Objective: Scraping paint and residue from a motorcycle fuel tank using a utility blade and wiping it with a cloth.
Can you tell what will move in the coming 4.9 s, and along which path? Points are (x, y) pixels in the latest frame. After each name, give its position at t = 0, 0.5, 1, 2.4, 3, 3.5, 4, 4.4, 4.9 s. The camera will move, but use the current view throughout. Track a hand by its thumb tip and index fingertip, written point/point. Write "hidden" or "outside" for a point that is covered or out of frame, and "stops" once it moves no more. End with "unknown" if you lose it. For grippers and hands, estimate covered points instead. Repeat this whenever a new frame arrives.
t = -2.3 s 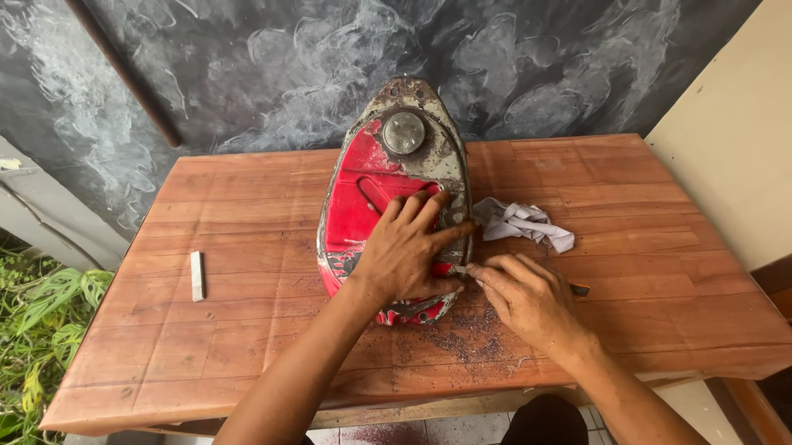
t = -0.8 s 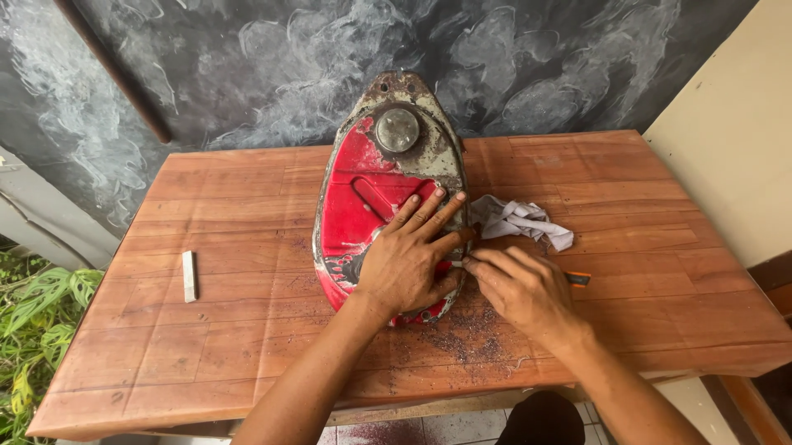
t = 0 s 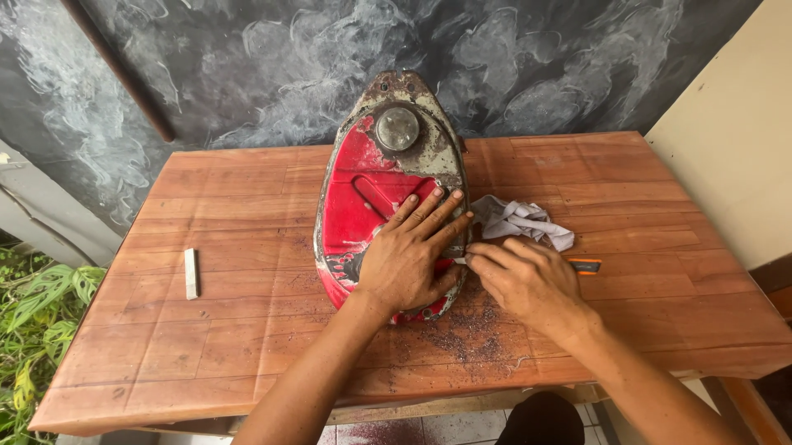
orange and black utility knife: (527, 263) (518, 268) (518, 278) (513, 261) (508, 264) stops
left hand: (457, 272)/(472, 216) (455, 278)/(456, 208) (457, 275)/(455, 213) (440, 280)/(432, 226) (437, 282)/(428, 227) (441, 304)/(420, 225) (426, 323)/(421, 225) stops
right hand: (485, 270)/(470, 265) (478, 273)/(471, 271) (482, 274)/(474, 268) (475, 261)/(461, 254) (471, 259)/(458, 253) (469, 258)/(457, 252) (469, 259)/(460, 256) stops

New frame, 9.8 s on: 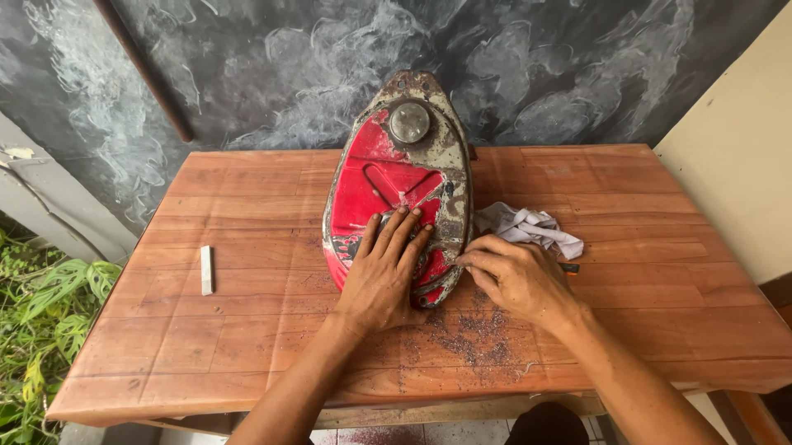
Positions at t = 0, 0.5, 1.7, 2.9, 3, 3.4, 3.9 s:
orange and black utility knife: (514, 265) (512, 261) (510, 263) (507, 259) (499, 253) (510, 280) (509, 272)
right hand: (471, 267)/(463, 262) (471, 264)/(461, 259) (471, 265)/(460, 259) (465, 260)/(452, 255) (460, 256)/(447, 254) (472, 280)/(462, 274) (478, 260)/(469, 251)

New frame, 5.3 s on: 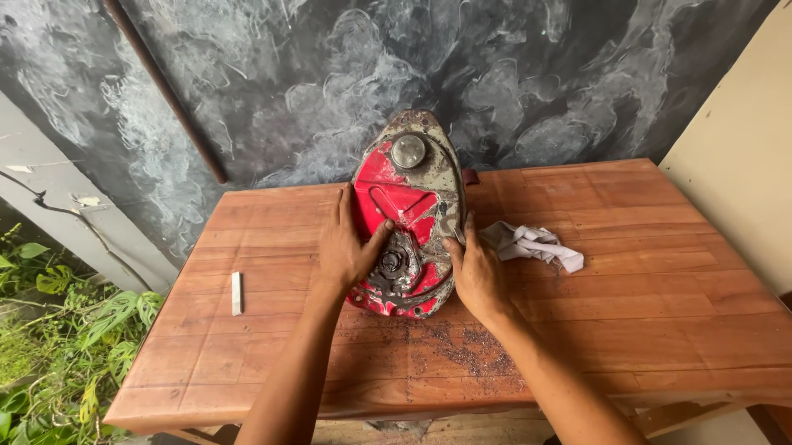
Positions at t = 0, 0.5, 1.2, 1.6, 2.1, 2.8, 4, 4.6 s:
red and black motorcycle fuel tank: (403, 215) (407, 231) (398, 261) (371, 265) (377, 251) (390, 236) (405, 233) (405, 234)
orange and black utility knife: (485, 262) (479, 245) (467, 216) (491, 235) (487, 210) (500, 232) (468, 298) (463, 304)
left hand: (391, 224)/(348, 185) (401, 251)/(344, 224) (415, 265)/(384, 177) (400, 265)/(355, 212) (396, 252)/(356, 223) (397, 270)/(399, 201) (421, 277)/(440, 227) (428, 278)/(439, 228)
right hand: (443, 238)/(466, 217) (436, 222)/(444, 188) (400, 222)/(390, 192) (423, 251)/(437, 215) (432, 221)/(431, 189) (453, 221)/(454, 184) (458, 251)/(447, 253) (452, 260)/(443, 261)

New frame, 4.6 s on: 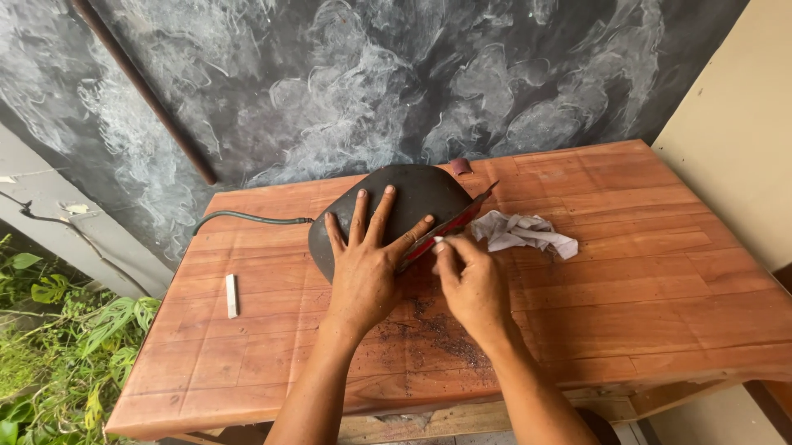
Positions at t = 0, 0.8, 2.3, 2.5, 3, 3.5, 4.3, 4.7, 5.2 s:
orange and black utility knife: (457, 294) (470, 300) (450, 302) (459, 294) (450, 299) (436, 302) (438, 278) (423, 276) (429, 289)
left hand: (421, 270)/(430, 219) (414, 276)/(414, 208) (417, 266)/(424, 216) (414, 267)/(425, 218) (415, 265)/(422, 216) (408, 265)/(420, 213) (396, 259)/(412, 208) stops
right hand: (444, 251)/(435, 251) (455, 247)/(448, 250) (434, 253)/(426, 251) (446, 245)/(438, 245) (434, 253)/(427, 250) (419, 255)/(412, 253) (434, 235)/(426, 234) (423, 237)/(413, 237) (418, 244)/(411, 244)

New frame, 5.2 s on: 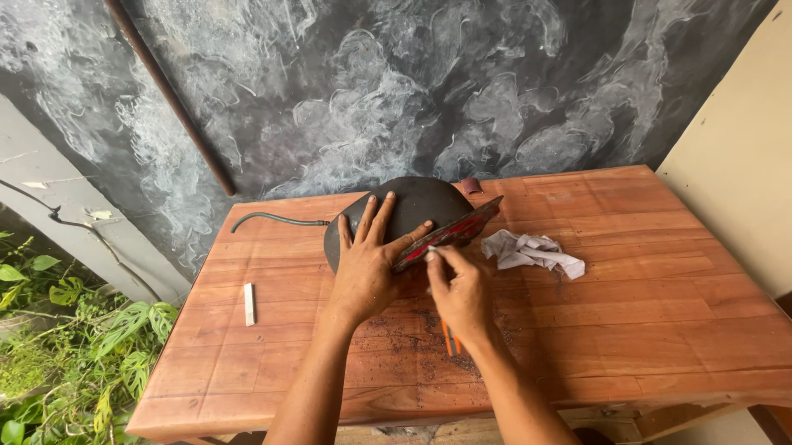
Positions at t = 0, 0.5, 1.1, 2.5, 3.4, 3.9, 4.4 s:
orange and black utility knife: (443, 302) (454, 316) (474, 302) (519, 273) (502, 232) stops
right hand: (433, 258)/(427, 259) (436, 264)/(429, 263) (462, 253)/(456, 253) (481, 262)/(470, 245) (473, 248)/(462, 246) (466, 245)/(464, 245) (466, 246)/(459, 249)

